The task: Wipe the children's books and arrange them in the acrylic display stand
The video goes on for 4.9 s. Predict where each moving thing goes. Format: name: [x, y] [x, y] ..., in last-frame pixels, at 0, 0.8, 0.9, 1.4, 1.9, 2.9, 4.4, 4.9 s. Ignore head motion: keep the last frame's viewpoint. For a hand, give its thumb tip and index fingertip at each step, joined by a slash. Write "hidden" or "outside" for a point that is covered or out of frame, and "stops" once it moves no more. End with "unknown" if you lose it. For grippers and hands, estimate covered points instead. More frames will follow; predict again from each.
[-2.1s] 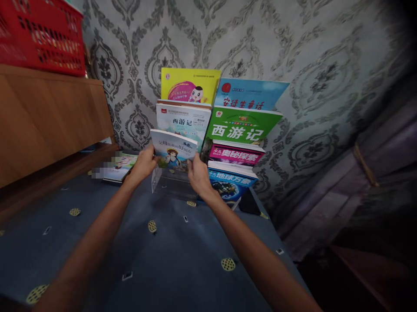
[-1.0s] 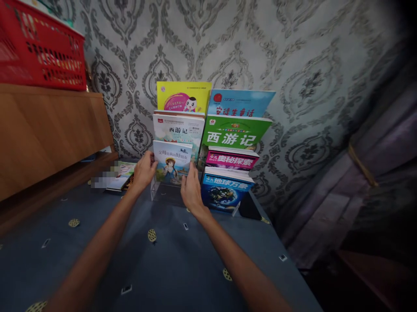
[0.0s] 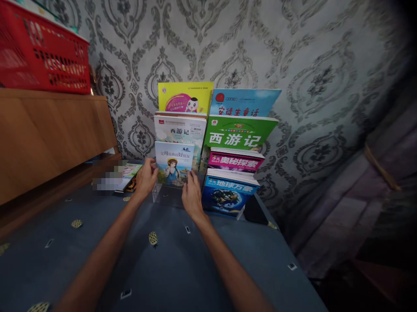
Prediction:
green and white book with guitar-playing boy cover: [120, 176] [120, 176] [120, 176] [120, 176] [120, 176] [121, 175] [136, 226] [170, 240]
left hand: [156, 169]/[156, 162] [153, 169]/[151, 160] [151, 168]/[150, 161] [148, 170]/[149, 164] [142, 174]/[143, 169] [120, 186]/[120, 180] [127, 209]/[121, 207] [149, 221]/[149, 218]
right hand: [186, 184]/[185, 170] [186, 183]/[184, 171] [185, 183]/[184, 171] [185, 185]/[181, 175] [184, 186]/[179, 177] [173, 231]/[162, 222] [180, 250]/[170, 245] [177, 266]/[162, 266]

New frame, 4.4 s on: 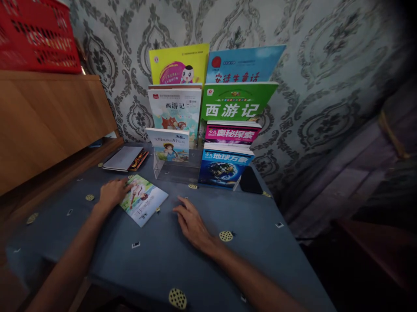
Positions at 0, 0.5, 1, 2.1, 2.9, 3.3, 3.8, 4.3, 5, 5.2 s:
green and white book with guitar-playing boy cover: [141, 198] [171, 206] [172, 207] [194, 226] [194, 226] [192, 226] [203, 233] stops
left hand: [132, 185]/[127, 184] [152, 193]/[152, 192] [162, 195]/[161, 188] [180, 203]/[181, 200] [176, 204]/[176, 200] [176, 204]/[173, 205] [188, 229]/[173, 236] [197, 219]/[201, 212] stops
right hand: [180, 214]/[171, 211] [177, 224]/[164, 224] [180, 223]/[167, 221] [209, 220]/[211, 204] [215, 222]/[215, 212] [209, 261]/[203, 233] [227, 228]/[216, 213] [217, 210]/[210, 200] [214, 266]/[211, 233] [220, 234]/[218, 216]

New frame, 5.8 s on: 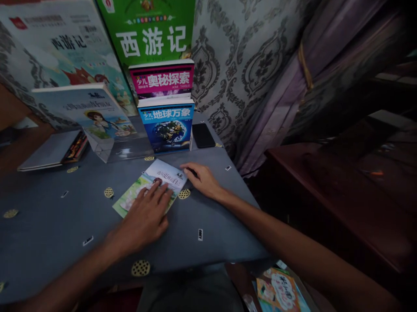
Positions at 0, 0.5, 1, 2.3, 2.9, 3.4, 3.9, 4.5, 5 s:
green and white book with guitar-playing boy cover: [151, 191] [150, 191] [150, 191] [149, 195] [163, 191] stops
left hand: [163, 212]/[172, 191] [176, 192]/[170, 187] [175, 188]/[170, 191] [167, 183]/[162, 188] [148, 176]/[144, 179] [180, 215]/[177, 196] [177, 216]/[176, 205] [178, 215]/[174, 207] [175, 212]/[174, 208]
right hand: [184, 171]/[178, 168] [188, 168]/[180, 166] [188, 168]/[180, 167] [185, 175]/[180, 178] [178, 168]/[173, 164] [179, 171]/[174, 171] [178, 186]/[175, 193] [175, 201]/[170, 187] [180, 217]/[169, 184]

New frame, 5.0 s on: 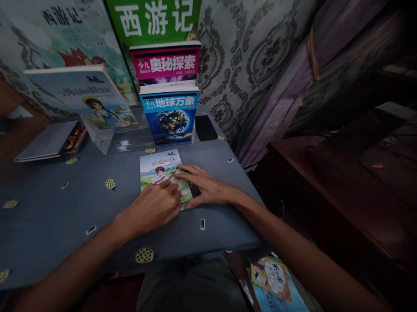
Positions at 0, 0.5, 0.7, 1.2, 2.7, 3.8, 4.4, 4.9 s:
left hand: [178, 202]/[176, 199] [175, 173]/[180, 163] [173, 163]/[176, 154] [155, 160]/[160, 153] [168, 211]/[168, 187] [144, 170]/[139, 157] [149, 166]/[150, 159] [138, 161]/[139, 154]
right hand: [183, 208]/[171, 175] [183, 209]/[176, 160] [183, 210]/[175, 165] [168, 168]/[170, 152] [168, 203]/[171, 179] [159, 171]/[165, 156] [174, 155]/[173, 147] [163, 160]/[162, 154]

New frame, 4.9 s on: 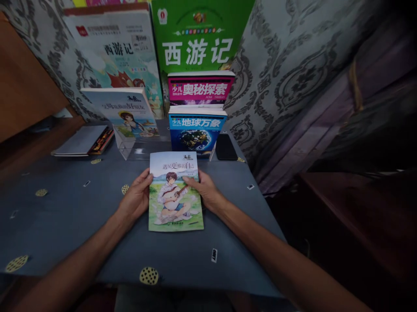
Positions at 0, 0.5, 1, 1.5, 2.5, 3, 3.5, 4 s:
green and white book with guitar-playing boy cover: [175, 191] [167, 180] [168, 184] [166, 178] [131, 150] [131, 136] [127, 115] [118, 98]
left hand: [156, 174]/[158, 166] [139, 166]/[143, 162] [163, 198]/[164, 186] [150, 194]/[158, 188] [113, 151]/[109, 155] [110, 132]/[113, 136] [106, 113]/[109, 113] [95, 97]/[97, 94]
right hand: [182, 178]/[180, 170] [174, 187]/[170, 179] [176, 200]/[168, 190] [179, 189]/[174, 183] [144, 148]/[147, 152] [142, 130]/[146, 136] [141, 114]/[142, 118] [137, 103]/[136, 107]

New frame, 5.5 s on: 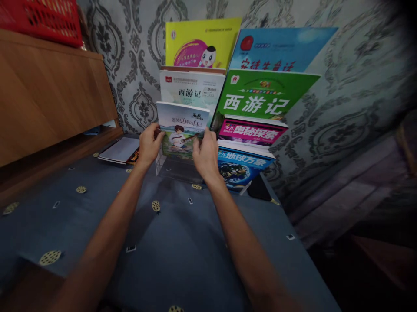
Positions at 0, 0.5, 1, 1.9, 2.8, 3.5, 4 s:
left hand: [163, 132]/[164, 130] [162, 134]/[163, 129] [164, 137]/[164, 130] [176, 140]/[159, 120] [177, 141]/[176, 132] [178, 144]/[179, 141] [180, 149]/[179, 148]
right hand: [197, 139]/[197, 126] [191, 148]/[202, 134] [191, 148]/[198, 140] [192, 150]/[201, 139] [184, 162]/[186, 144] [189, 193]/[182, 183] [188, 194]/[181, 188]

